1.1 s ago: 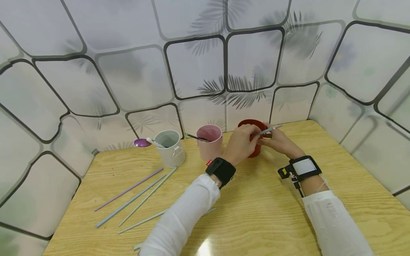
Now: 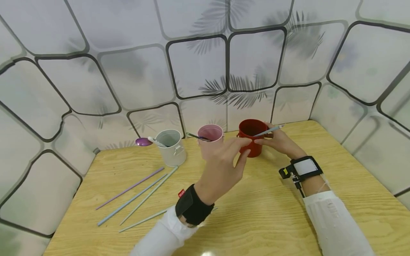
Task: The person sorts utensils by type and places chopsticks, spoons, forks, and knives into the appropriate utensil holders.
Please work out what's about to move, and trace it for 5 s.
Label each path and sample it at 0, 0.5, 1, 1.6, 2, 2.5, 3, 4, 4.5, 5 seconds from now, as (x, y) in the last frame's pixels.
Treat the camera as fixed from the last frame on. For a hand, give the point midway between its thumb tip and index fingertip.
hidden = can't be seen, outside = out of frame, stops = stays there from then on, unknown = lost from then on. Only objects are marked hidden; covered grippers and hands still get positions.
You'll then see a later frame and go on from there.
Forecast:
left hand: (250, 147) (169, 130) (116, 134) (137, 152) (150, 165) (157, 169) (156, 171) (156, 172) (155, 172) (150, 168)

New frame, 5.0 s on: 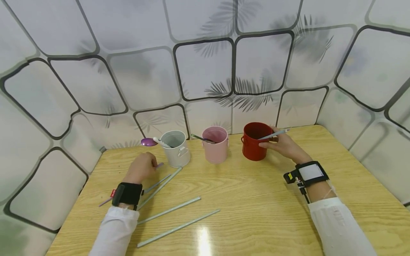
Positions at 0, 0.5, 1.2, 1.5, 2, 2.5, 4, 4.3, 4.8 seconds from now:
purple chopstick: (131, 184) (127, 160) (141, 140) (163, 138) (206, 121) (236, 113) (263, 137) stops
left hand: (155, 168) (136, 151) (147, 137) (168, 135) (207, 121) (237, 113) (265, 136) (265, 137) (261, 131)

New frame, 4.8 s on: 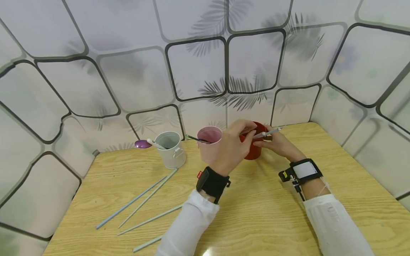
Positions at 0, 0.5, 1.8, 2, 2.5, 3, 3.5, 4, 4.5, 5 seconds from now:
left hand: (255, 130) (234, 125) (131, 130) (123, 135) (135, 149) (153, 166) (158, 177) (155, 181) (151, 182) (151, 181)

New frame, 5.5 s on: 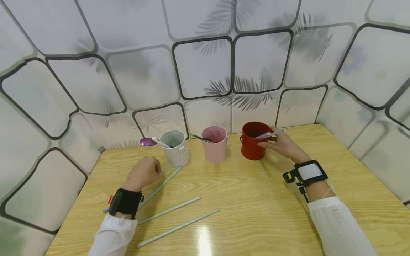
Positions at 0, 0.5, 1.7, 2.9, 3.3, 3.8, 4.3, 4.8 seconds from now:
light blue chopstick: (135, 188) (143, 184) (166, 153) (228, 120) (246, 123) (256, 128) (259, 134) (260, 136)
left hand: (155, 174) (161, 170) (179, 149) (231, 121) (244, 118) (259, 127) (264, 133) (263, 137)

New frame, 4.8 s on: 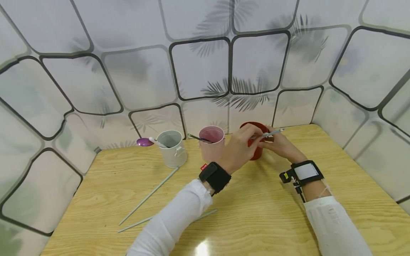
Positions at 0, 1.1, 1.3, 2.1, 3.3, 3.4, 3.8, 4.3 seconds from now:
left hand: (261, 138) (261, 139) (257, 139) (229, 148) (160, 152) (162, 154) (166, 165) (166, 175)

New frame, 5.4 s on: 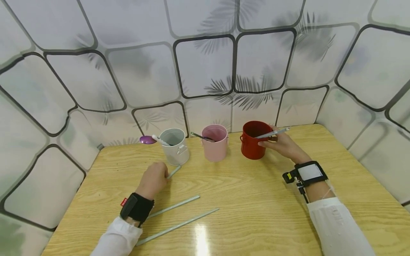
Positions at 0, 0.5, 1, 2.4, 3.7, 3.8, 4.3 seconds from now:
pale green chopstick: (151, 193) (150, 190) (153, 183) (180, 181) (221, 143) (224, 137) (241, 122)
left hand: (166, 179) (165, 176) (170, 171) (193, 178) (223, 144) (224, 138) (241, 123)

